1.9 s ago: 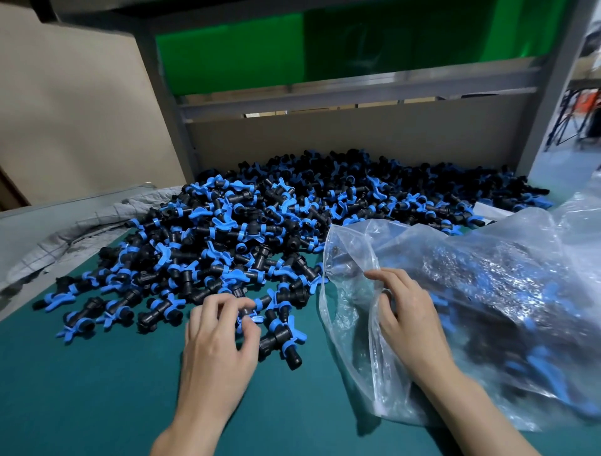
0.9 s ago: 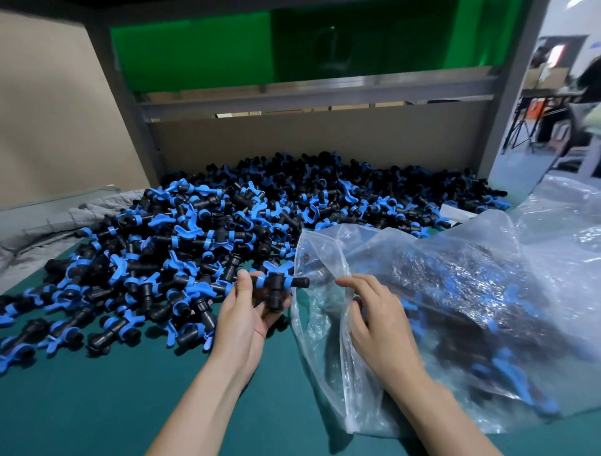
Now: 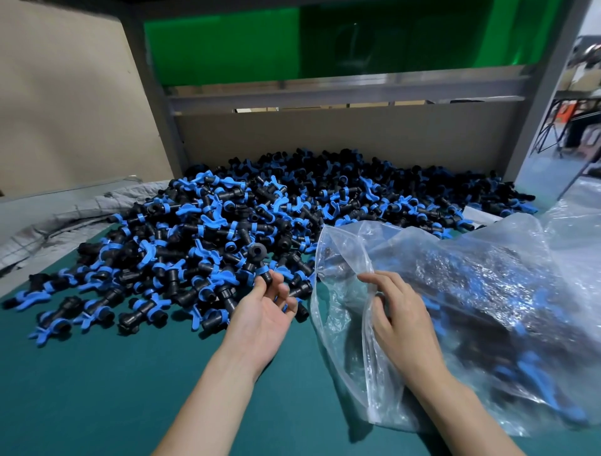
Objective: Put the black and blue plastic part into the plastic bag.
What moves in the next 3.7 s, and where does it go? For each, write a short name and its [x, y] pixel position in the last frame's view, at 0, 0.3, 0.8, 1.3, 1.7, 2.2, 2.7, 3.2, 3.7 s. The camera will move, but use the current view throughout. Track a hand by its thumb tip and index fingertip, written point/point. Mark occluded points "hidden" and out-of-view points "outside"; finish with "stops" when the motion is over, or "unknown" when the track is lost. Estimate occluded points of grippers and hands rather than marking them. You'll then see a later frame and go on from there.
clear plastic zip bag: [460, 320] [459, 321] [459, 322] [458, 320] [466, 321] [470, 321] [473, 321] [464, 322] [466, 321]
black and blue plastic valve: [257, 258] [263, 255] [277, 255] [285, 253] [355, 298] hidden hidden hidden hidden
black and blue plastic valve: [298, 294] [298, 294] [298, 294] [298, 294] [298, 294] [298, 294] [287, 286] [276, 278] [282, 248]
left hand: [263, 275]/[278, 271] [272, 273]/[282, 272] [283, 278]/[275, 270] [282, 274]/[279, 268] [337, 290]/[346, 298] unknown
right hand: [376, 297]/[358, 280] [376, 297]/[357, 279] [376, 297]/[358, 280] [376, 295]/[357, 276] [389, 280]/[370, 250] unknown

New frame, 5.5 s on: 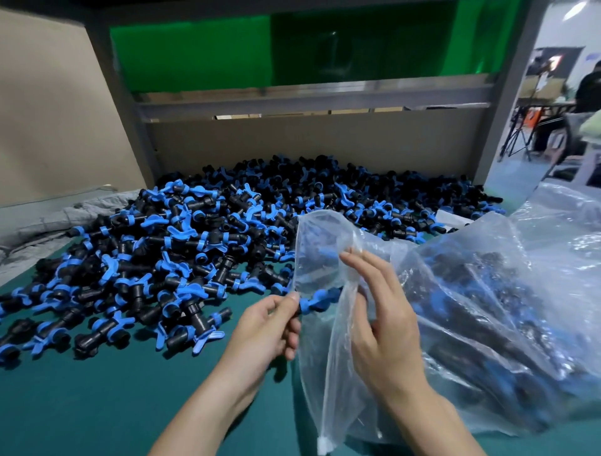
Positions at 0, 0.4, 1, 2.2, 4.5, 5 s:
clear plastic zip bag: [441, 324] [447, 325] [454, 326] [431, 325] [445, 323] [441, 325]
black and blue plastic valve: [271, 278] [271, 278] [271, 278] [238, 259] hidden hidden

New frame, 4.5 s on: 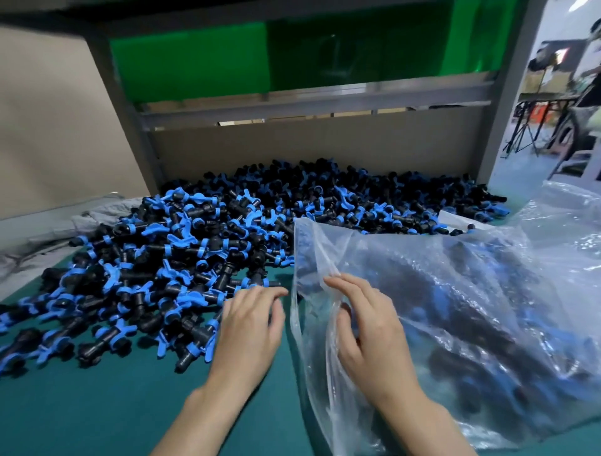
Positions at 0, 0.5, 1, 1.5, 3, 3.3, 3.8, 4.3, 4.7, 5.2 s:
clear plastic zip bag: [441, 329] [438, 331] [433, 335] [433, 334] [433, 333] [433, 333] [432, 333] [431, 334] [431, 333] [454, 330]
black and blue plastic valve: [255, 280] [256, 281] [254, 276] [241, 267] [306, 285] [301, 282] [263, 261] [234, 275] [315, 298] hidden
left hand: [280, 303]/[284, 290] [276, 288]/[268, 282] [237, 276]/[242, 271] [241, 290]/[242, 289] [284, 294]/[286, 282] [280, 293]/[283, 282] [254, 288]/[261, 288] [252, 291]/[259, 286] [287, 296]/[294, 293] unknown
right hand: [342, 307]/[325, 280] [343, 313]/[325, 297] [344, 312]/[327, 295] [344, 313]/[327, 296] [346, 315]/[327, 290] [346, 314]/[326, 288] [345, 314]/[327, 289] [345, 315]/[326, 287] [351, 299]/[337, 261] [352, 306]/[331, 260]

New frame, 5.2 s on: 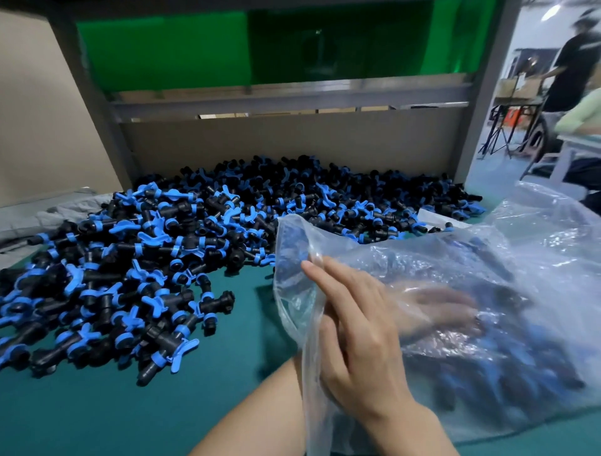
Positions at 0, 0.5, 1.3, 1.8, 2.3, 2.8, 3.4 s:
clear plastic zip bag: [432, 329] [431, 332] [414, 333] stops
black and blue plastic valve: [213, 307] [213, 307] [230, 290] [242, 281] [198, 263] [240, 276] [250, 280]
right hand: [331, 306]/[310, 258] [326, 305]/[310, 269] [326, 313]/[307, 288] stops

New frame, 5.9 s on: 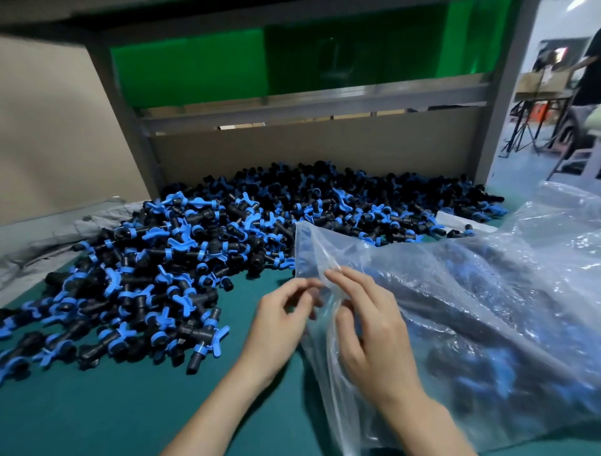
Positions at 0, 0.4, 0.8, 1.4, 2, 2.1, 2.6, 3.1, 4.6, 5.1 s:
clear plastic zip bag: [446, 334] [437, 334] [429, 336] [430, 332] [428, 332] [429, 331] [427, 332] [428, 331] [436, 337] [457, 336]
black and blue plastic valve: [199, 337] [210, 322] [221, 309] [236, 290] [236, 291] [236, 291] [233, 288] [233, 289] [282, 310] hidden
left hand: [303, 292]/[323, 294] [227, 308]/[215, 291] [228, 310]/[224, 305] [220, 279]/[228, 285] [214, 277]/[222, 292] [214, 277]/[223, 292] [212, 278]/[220, 292] [216, 280]/[227, 288] [260, 288]/[263, 286] unknown
right hand: [344, 305]/[326, 272] [358, 308]/[347, 294] [331, 327]/[314, 317] [352, 311]/[334, 294] [353, 311]/[334, 292] [353, 310]/[333, 291] [354, 312]/[334, 293] [353, 312]/[333, 292] [350, 300]/[333, 266] [350, 307]/[330, 262]

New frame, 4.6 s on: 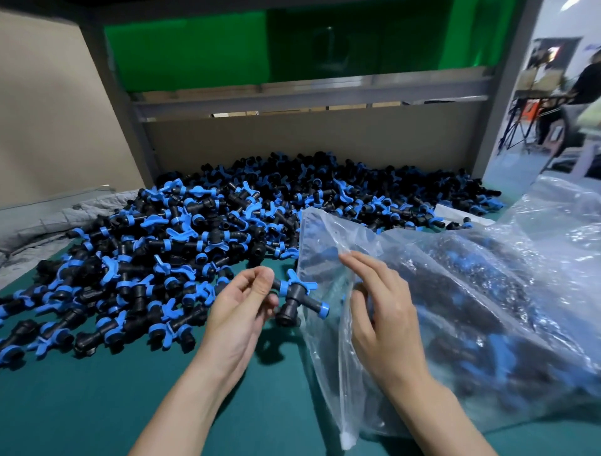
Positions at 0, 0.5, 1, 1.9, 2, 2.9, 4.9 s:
clear plastic zip bag: [446, 324] [472, 323] [461, 321] [441, 323] stops
black and blue plastic valve: hidden [239, 288] [239, 288] [257, 275] [253, 270] [267, 278] [306, 300]
right hand: [360, 288]/[343, 254] [364, 294]/[344, 249] [360, 290]/[340, 259] [358, 301]/[338, 283] [358, 302]/[339, 283] [359, 302]/[338, 283] [354, 290]/[336, 265]

